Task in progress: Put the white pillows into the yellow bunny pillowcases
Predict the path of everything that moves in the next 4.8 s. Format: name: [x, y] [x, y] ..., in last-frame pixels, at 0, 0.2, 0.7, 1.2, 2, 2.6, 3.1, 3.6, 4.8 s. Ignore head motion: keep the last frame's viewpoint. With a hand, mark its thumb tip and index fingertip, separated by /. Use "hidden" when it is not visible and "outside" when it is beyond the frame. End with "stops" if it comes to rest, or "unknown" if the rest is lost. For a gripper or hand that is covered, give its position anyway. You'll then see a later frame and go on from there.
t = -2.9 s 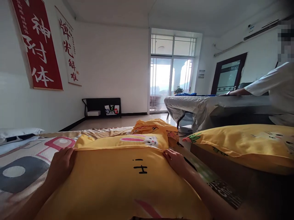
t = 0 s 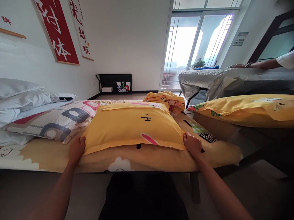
pillow in yellow bunny pillowcase: [133, 125] [133, 124] [133, 124] [133, 124] [133, 124] [132, 125] [134, 127] [134, 126] [132, 100]
right hand: [184, 135]/[185, 137] [184, 135]/[185, 137] [184, 135]/[185, 137] [184, 135]/[185, 137] [184, 135]/[185, 137] [183, 134]/[184, 138] [193, 129]/[194, 132] [177, 116]/[179, 115] [182, 102]/[175, 102]

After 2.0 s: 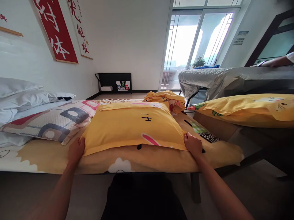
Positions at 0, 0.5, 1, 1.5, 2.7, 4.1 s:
pillow in yellow bunny pillowcase: [133, 124] [132, 125] [135, 126] [134, 126] [132, 100] [136, 117]
right hand: [185, 135]/[186, 137] [183, 134]/[185, 137] [194, 129]/[195, 132] [178, 116]/[179, 115] [184, 102]/[177, 101] [191, 104]/[180, 94]

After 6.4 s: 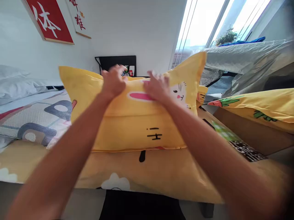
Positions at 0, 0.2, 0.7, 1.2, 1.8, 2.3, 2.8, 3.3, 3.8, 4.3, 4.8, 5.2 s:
pillow in yellow bunny pillowcase: [133, 115] [134, 125] [136, 123] [135, 123] [136, 123] [136, 121] [137, 125] [136, 126] [135, 123] stops
left hand: [122, 81]/[123, 74] [135, 103]/[133, 99] [107, 101]/[106, 102] [107, 102]/[105, 102] [106, 102]/[104, 102] [136, 87]/[134, 84] [137, 98]/[136, 99] [136, 99]/[135, 99] [126, 104]/[127, 99] [113, 108]/[115, 103] [107, 109]/[110, 104] [102, 109]/[106, 104]
right hand: [150, 84]/[151, 78] [139, 104]/[141, 99] [163, 102]/[165, 100] [164, 102]/[165, 100] [165, 102]/[166, 100] [139, 92]/[140, 91] [140, 99]/[139, 98] [140, 100]/[139, 97] [149, 101]/[148, 98] [159, 105]/[157, 101] [168, 106]/[166, 103] [170, 106]/[168, 104]

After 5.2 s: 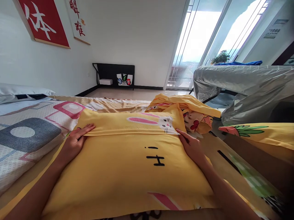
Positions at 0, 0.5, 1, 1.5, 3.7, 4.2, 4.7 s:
pillow in yellow bunny pillowcase: [131, 159] [131, 159] [131, 159] [131, 160] [128, 152] [129, 159] [130, 172]
right hand: [179, 135]/[175, 130] [180, 135]/[176, 130] [181, 136]/[177, 131] [177, 136]/[179, 140] [205, 166]/[201, 170] unknown

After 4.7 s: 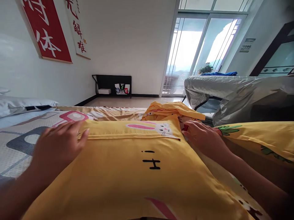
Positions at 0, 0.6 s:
left hand: [86, 130]/[83, 121] [131, 129]/[129, 128]
right hand: [185, 130]/[183, 124] [136, 134]/[134, 129]

